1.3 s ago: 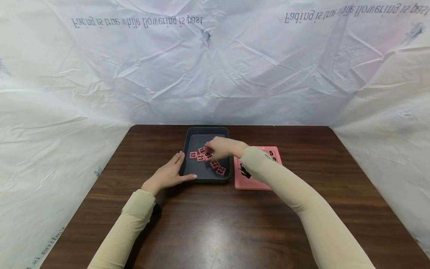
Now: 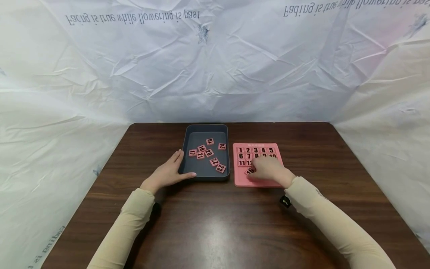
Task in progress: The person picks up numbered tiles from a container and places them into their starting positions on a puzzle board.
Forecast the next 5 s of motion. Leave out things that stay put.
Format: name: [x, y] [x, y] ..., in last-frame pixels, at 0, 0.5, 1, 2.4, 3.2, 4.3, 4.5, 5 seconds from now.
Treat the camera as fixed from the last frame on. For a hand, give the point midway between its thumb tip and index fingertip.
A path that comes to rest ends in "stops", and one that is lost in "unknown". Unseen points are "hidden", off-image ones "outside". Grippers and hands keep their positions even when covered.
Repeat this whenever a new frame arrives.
pink number 16 tile: [251, 171] [244, 170] stops
pink number 17 tile: [192, 152] [192, 152] [192, 152] [192, 152] [189, 154] [193, 149] [200, 143] [228, 136]
right hand: [254, 177] [251, 176] [248, 176] [202, 136] [189, 156] [192, 150] [198, 143] [225, 136]

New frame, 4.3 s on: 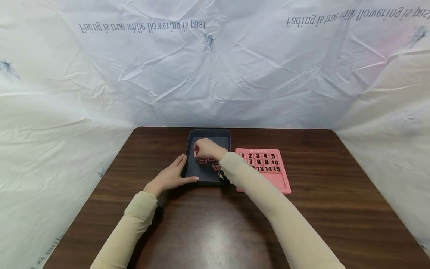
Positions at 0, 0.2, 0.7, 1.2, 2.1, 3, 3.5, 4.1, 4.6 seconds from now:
pink number 17 tile: [196, 153] [203, 148] [231, 140] [253, 148] [257, 174] [253, 175] stops
right hand: [195, 154] [201, 147] [228, 141] [253, 148] [255, 175] [252, 177] [246, 167] [217, 138] [204, 145]

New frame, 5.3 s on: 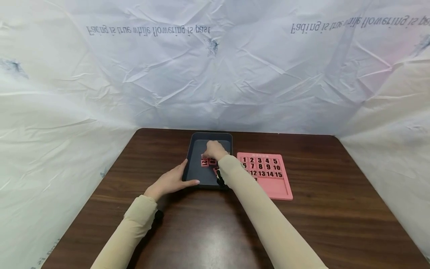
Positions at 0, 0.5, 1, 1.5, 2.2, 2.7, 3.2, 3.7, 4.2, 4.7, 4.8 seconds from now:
pink number 18 tile: [204, 156] [202, 157] [205, 153] [223, 141] [250, 154] [263, 173] [264, 181] stops
right hand: [204, 157] [201, 159] [206, 150] [225, 139] [252, 152] [266, 170] [267, 178] [266, 179] [263, 182] [241, 152] [233, 146]

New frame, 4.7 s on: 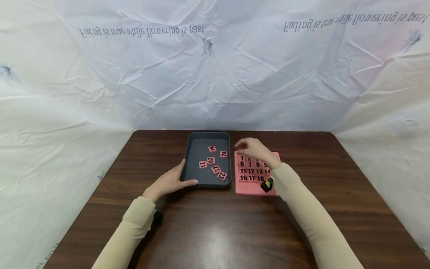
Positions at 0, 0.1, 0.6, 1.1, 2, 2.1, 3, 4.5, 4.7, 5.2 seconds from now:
pink number 19 tile: [212, 149] [212, 149] [212, 149] [211, 149] [213, 142] [215, 141] [262, 152] [270, 178] stops
right hand: [238, 150] [230, 145] [213, 137] [210, 147] [212, 146] [214, 145] [262, 152] [273, 179] [272, 178] [242, 152]

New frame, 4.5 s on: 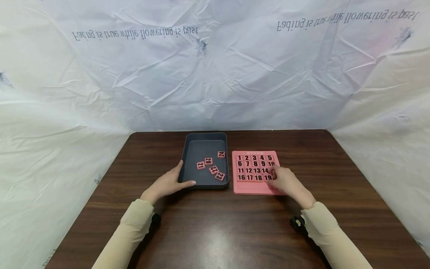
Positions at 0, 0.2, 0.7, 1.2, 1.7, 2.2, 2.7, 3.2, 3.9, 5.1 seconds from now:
pink number 20 tile: [208, 161] [208, 161] [208, 161] [208, 161] [208, 161] [208, 163] [205, 163] [203, 160] [235, 141] [276, 176]
right hand: [270, 178] [270, 177] [238, 152] [210, 154] [207, 160] [206, 162] [204, 162] [202, 156] [236, 137] [279, 173]

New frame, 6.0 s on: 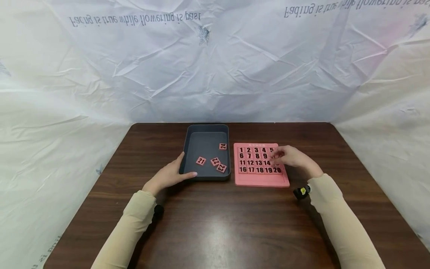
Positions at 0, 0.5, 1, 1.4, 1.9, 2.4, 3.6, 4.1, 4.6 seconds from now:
pink number 21 tile: [201, 161] [201, 161] [201, 161] [199, 162] [197, 163] [195, 160] [248, 173] [246, 177] [244, 178]
right hand: [273, 159] [237, 135] [204, 149] [202, 163] [199, 164] [197, 159] [251, 171] [249, 176] [245, 173]

